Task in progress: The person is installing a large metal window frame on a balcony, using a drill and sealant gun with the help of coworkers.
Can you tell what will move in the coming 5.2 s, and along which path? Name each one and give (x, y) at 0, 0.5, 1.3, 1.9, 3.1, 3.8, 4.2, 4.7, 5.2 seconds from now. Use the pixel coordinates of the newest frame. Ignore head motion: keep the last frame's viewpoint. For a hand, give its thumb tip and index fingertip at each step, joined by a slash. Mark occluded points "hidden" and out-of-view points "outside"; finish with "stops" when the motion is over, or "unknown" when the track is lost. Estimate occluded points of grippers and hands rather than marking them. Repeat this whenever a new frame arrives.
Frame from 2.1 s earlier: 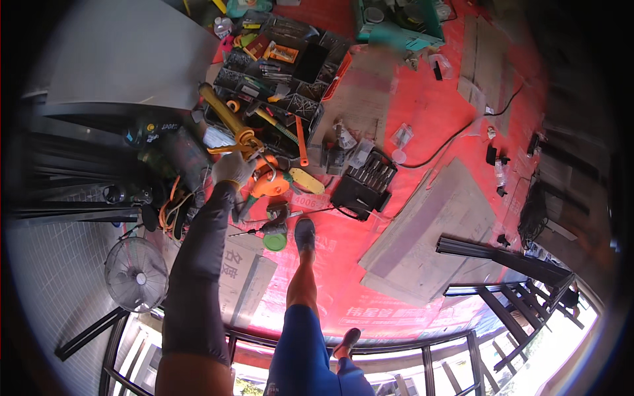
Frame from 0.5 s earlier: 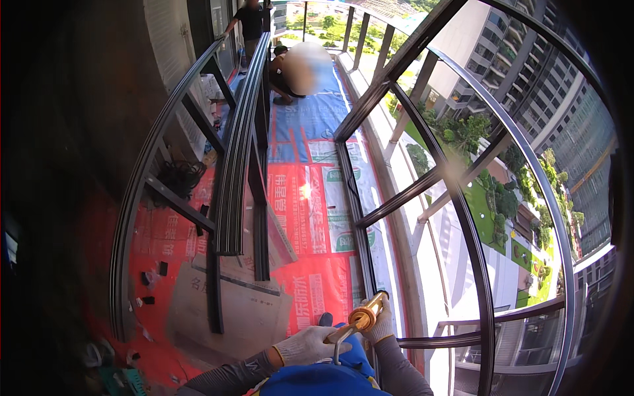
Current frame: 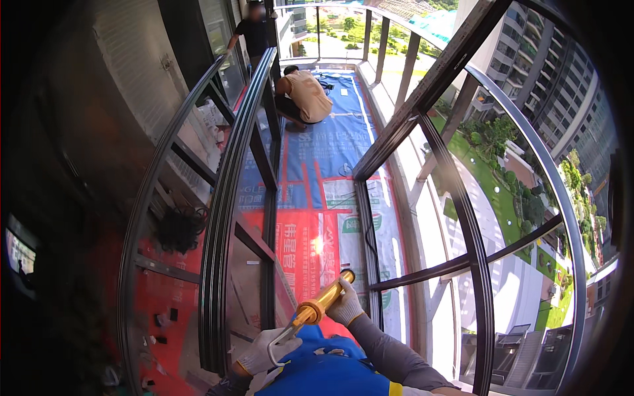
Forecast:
gold and orange sealant gun: (322, 300) (333, 95) (326, 35) (336, 26) (308, 39) (307, 44) (305, 52) (298, 51) (298, 51)
left hand: (300, 342)/(299, 340) (323, 159)/(323, 164) (320, 75)/(317, 77) (339, 52)/(337, 54) (309, 61)/(309, 64) (310, 66)/(310, 70) (308, 73)/(311, 78) (330, 81)/(332, 85) (336, 83)/(338, 84)
right hand: (343, 278)/(331, 285) (369, 167)/(357, 175) (349, 75)/(344, 81) (354, 60)/(351, 65) (351, 58)/(352, 60) (348, 56)/(349, 58) stops

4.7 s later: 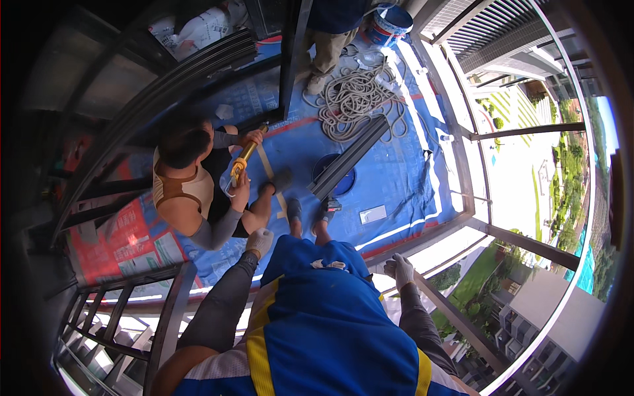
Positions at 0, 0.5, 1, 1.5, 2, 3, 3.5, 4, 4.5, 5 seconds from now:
left hand: (269, 232)/(267, 235) (257, 248)/(259, 251) (257, 241)/(260, 244) (258, 239)/(262, 242) stops
right hand: (396, 253)/(392, 255) (388, 246)/(386, 248) stops

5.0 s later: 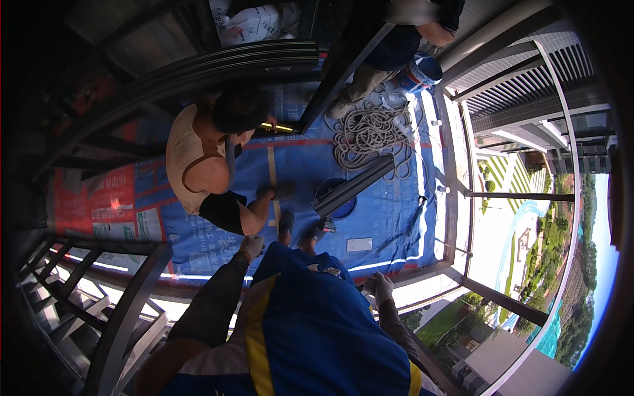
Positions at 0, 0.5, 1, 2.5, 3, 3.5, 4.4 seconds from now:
left hand: (263, 237)/(265, 242) (263, 236)/(265, 241) (262, 234)/(264, 241) (264, 235)/(266, 239) (307, 185)/(302, 181) (258, 252)/(256, 252) (269, 230)/(273, 229)

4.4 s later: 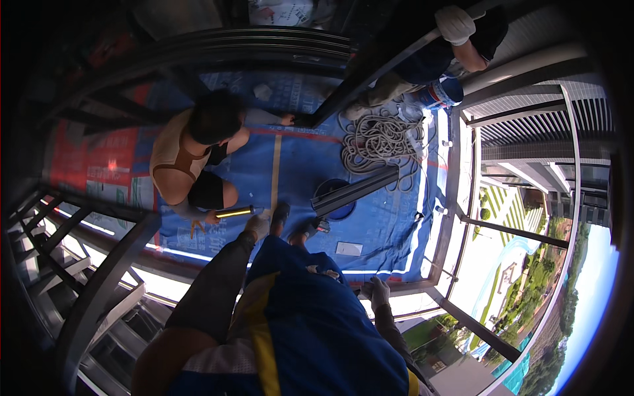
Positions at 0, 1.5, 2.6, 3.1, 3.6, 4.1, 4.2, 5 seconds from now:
left hand: (265, 220)/(268, 220) (288, 224)/(289, 222) (269, 231)/(270, 230) (264, 232)/(264, 234) (262, 228)/(266, 228) (262, 229)/(263, 232) (258, 226)/(264, 226) (297, 228)/(292, 224)
right hand: (375, 276)/(372, 280) (372, 274)/(369, 277) (373, 277)/(370, 281) (370, 273)/(367, 276) (365, 275)/(362, 278) (364, 276)/(360, 278) (363, 275)/(360, 277) (357, 278)/(352, 279)

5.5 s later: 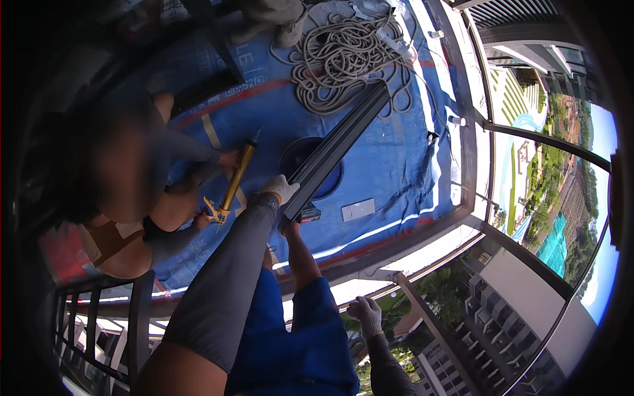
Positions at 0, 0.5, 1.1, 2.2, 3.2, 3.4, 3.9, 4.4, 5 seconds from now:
short dark metal frame profile: (334, 150) (367, 183) (319, 354) (186, 238) (179, 53) (160, 52) (173, 52) outside outside
left hand: (300, 183)/(283, 181) (313, 227)/(291, 230) outside (285, 338)/(170, 335) (215, 90)/(167, 67) (234, 167)/(195, 143) (226, 259)/(212, 247) (235, 257)/(226, 249) (266, 299)/(254, 292)
right hand: (362, 298)/(357, 297) (380, 254)/(373, 250) (351, 286)/(341, 259) (260, 224)/(247, 189) (176, 10)/(192, 17) (174, 35)/(181, 31) (177, 24)/(198, 31) (302, 78)/(298, 71) (417, 204)/(411, 210)

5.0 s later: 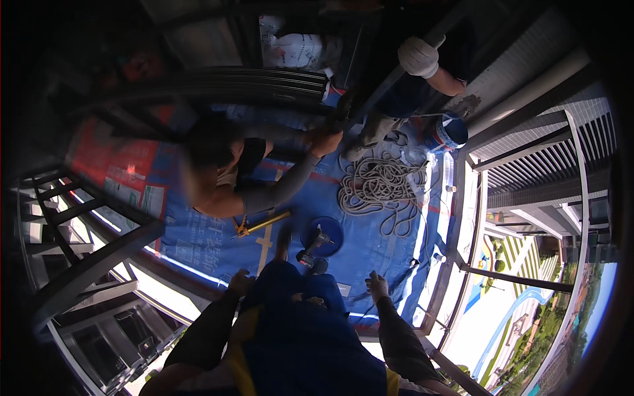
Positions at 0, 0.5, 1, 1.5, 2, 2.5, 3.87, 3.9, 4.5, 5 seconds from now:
left hand: (253, 277)/(247, 272) (259, 258)/(254, 255) (261, 265)/(256, 261) (248, 262)/(245, 255) (250, 258)/(247, 256) stops
right hand: (372, 271)/(367, 276) (370, 284)/(365, 289) (375, 283)/(370, 288) (368, 276)/(361, 280) (368, 288)/(360, 294) (367, 285)/(359, 290) (359, 284)/(354, 288) (359, 284)/(354, 288) (356, 285)/(350, 289) (353, 289)/(351, 289)

